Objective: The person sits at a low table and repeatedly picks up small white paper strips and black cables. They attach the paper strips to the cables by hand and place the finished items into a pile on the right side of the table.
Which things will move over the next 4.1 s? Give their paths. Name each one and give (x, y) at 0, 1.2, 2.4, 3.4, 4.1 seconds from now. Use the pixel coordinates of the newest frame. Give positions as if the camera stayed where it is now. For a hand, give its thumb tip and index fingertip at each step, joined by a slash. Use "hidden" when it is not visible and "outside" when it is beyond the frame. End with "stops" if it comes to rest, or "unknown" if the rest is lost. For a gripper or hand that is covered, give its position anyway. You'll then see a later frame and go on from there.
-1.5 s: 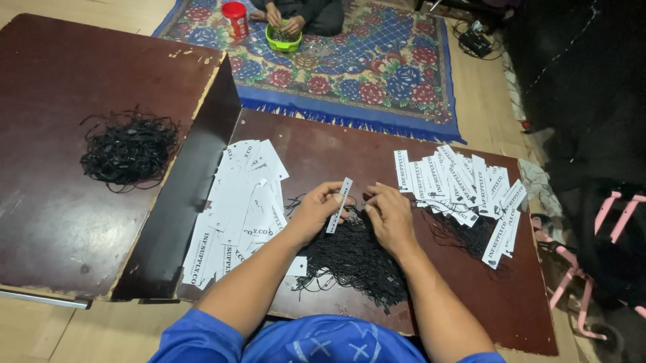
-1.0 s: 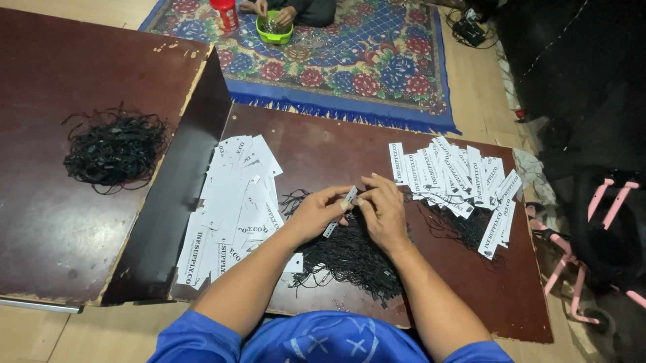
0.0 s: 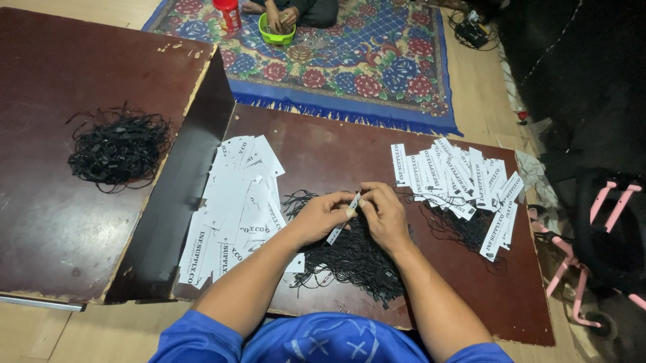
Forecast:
white printed paper tag: (343, 219) (338, 236) (342, 203) (380, 167) (388, 164)
thin black cord loop: (359, 200) (349, 206) (347, 195) (358, 191) (362, 192)
left hand: (354, 213)/(360, 196) (348, 207)/(349, 211) (329, 191)/(330, 192) (324, 183)/(324, 186) (325, 194)/(318, 200)
right hand: (361, 200)/(362, 203) (350, 209)/(353, 211) (368, 201)/(370, 199) (391, 185)/(394, 180) (398, 185)/(404, 178)

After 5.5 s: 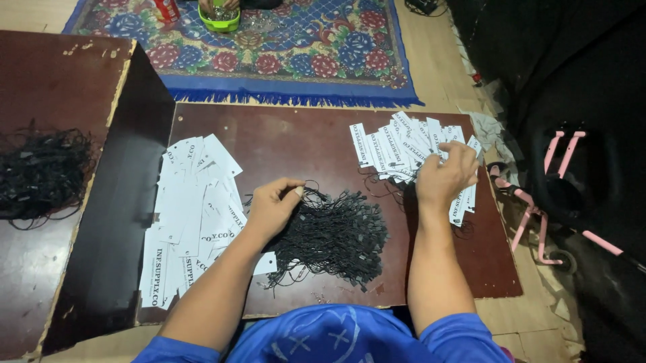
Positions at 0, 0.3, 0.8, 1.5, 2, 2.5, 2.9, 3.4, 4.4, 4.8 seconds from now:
left hand: (297, 190)/(304, 183) (293, 185)/(299, 179) (301, 193)/(308, 189) (308, 197)/(315, 183) (311, 195)/(310, 187) (297, 191)/(301, 189) (299, 209)/(300, 207) (300, 204)/(297, 203) (298, 189)/(299, 187) (275, 175)/(271, 177)
right hand: (437, 162)/(439, 151) (360, 172)/(357, 171) (326, 199)/(324, 197) (331, 191)/(334, 192) (329, 190)/(328, 190) (333, 189)/(332, 196) (337, 189)/(335, 193) (333, 191)/(330, 187) (337, 181)/(337, 183) (355, 169)/(356, 170)

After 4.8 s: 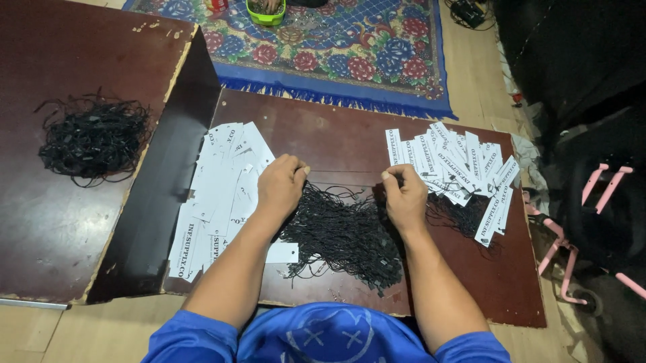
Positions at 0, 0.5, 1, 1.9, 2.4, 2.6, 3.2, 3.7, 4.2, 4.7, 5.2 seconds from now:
thin black cord loop: (345, 176) (344, 173) (341, 173) (345, 192) (348, 196) (346, 191) (351, 192) (350, 191) (350, 191) (349, 191) (358, 186)
white printed paper tag: hidden hidden hidden hidden hidden hidden hidden hidden (227, 156) (331, 174) (351, 182)
left hand: (306, 169)/(302, 170) (296, 163)/(300, 161) (291, 162)/(295, 159) (338, 200)/(350, 180) (341, 199)/(354, 184) (339, 193)/(349, 179) (241, 158)/(235, 152) (232, 181)/(218, 179) (223, 168)/(219, 151) (312, 170)/(314, 161) (336, 190)/(327, 194)
right hand: (387, 174)/(388, 175) (394, 173)/(394, 173) (392, 174)/(390, 173) (343, 202)/(344, 201) (345, 200)/(349, 202) (346, 199)/(348, 200) (356, 191)/(356, 195) (356, 191)/(356, 195) (355, 190)/(355, 194) (355, 190)/(355, 194) (363, 183)/(360, 189)

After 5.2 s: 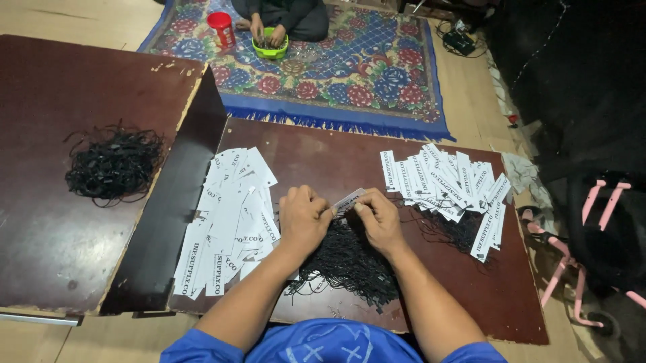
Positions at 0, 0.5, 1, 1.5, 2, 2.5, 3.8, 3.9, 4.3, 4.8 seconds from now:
white printed paper tag: (347, 202) (347, 203) (338, 217) (343, 221) (346, 221) (344, 221) (345, 220) (345, 219) (347, 215) (349, 213)
left hand: (333, 210)/(324, 214) (350, 204)/(350, 208) (344, 206)/(355, 194) (350, 214)/(358, 194) (352, 214)/(358, 198) (350, 213)/(356, 200) stops

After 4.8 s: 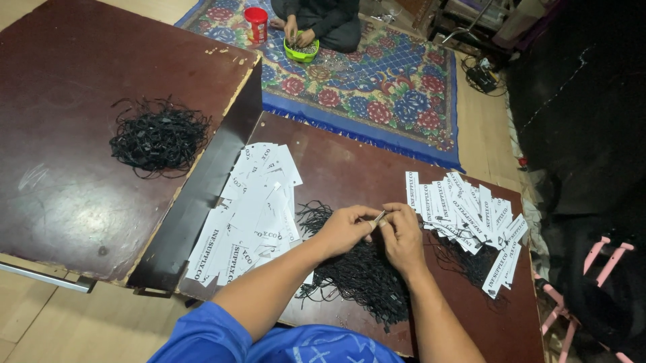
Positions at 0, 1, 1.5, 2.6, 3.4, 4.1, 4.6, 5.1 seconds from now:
white printed paper tag: (371, 225) (371, 226) (371, 226) (367, 232) (362, 244) stops
left hand: (371, 227)/(380, 217) (373, 228)/(381, 218) (373, 227)/(381, 218) (372, 225)/(379, 222) (368, 224)/(373, 225) (365, 221)/(369, 224) stops

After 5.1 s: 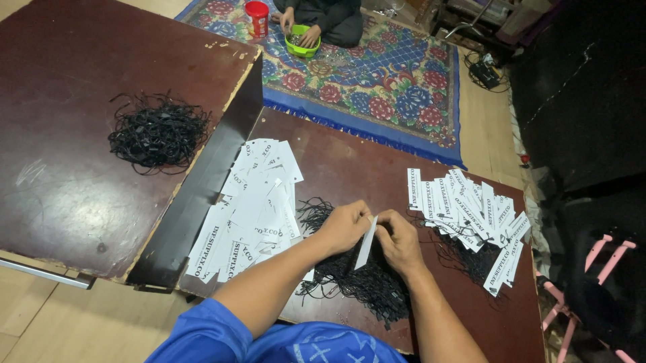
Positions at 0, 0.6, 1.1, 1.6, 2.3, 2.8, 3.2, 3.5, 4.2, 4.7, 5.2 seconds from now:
thin black cord loop: (373, 217) (367, 218) (364, 211) (377, 219) (374, 210) (375, 209) (378, 216) (379, 216) (383, 215) (391, 217) (395, 218)
white printed paper tag: (365, 243) (371, 217) (381, 204) (390, 198) (396, 192) (398, 191) (396, 191) (400, 189) (414, 186) (426, 185) (425, 184)
left hand: (367, 217)/(368, 223) (365, 210)/(366, 216) (345, 189)/(344, 190) (366, 219)/(367, 218) (360, 202)/(359, 206) (363, 203)/(362, 203) (361, 214)/(360, 215) (361, 214)/(358, 218) (360, 215)/(360, 212) (353, 211)/(361, 210) (367, 222)/(374, 219)
right hand: (375, 224)/(375, 222) (377, 225)/(379, 226) (382, 219)/(384, 222) (388, 216)/(389, 216) (391, 213)/(392, 215) (391, 213)/(393, 214) (392, 214)/(393, 216) (395, 211)/(395, 214) (405, 208)/(408, 209) (413, 208)/(418, 206) (416, 207)/(430, 200)

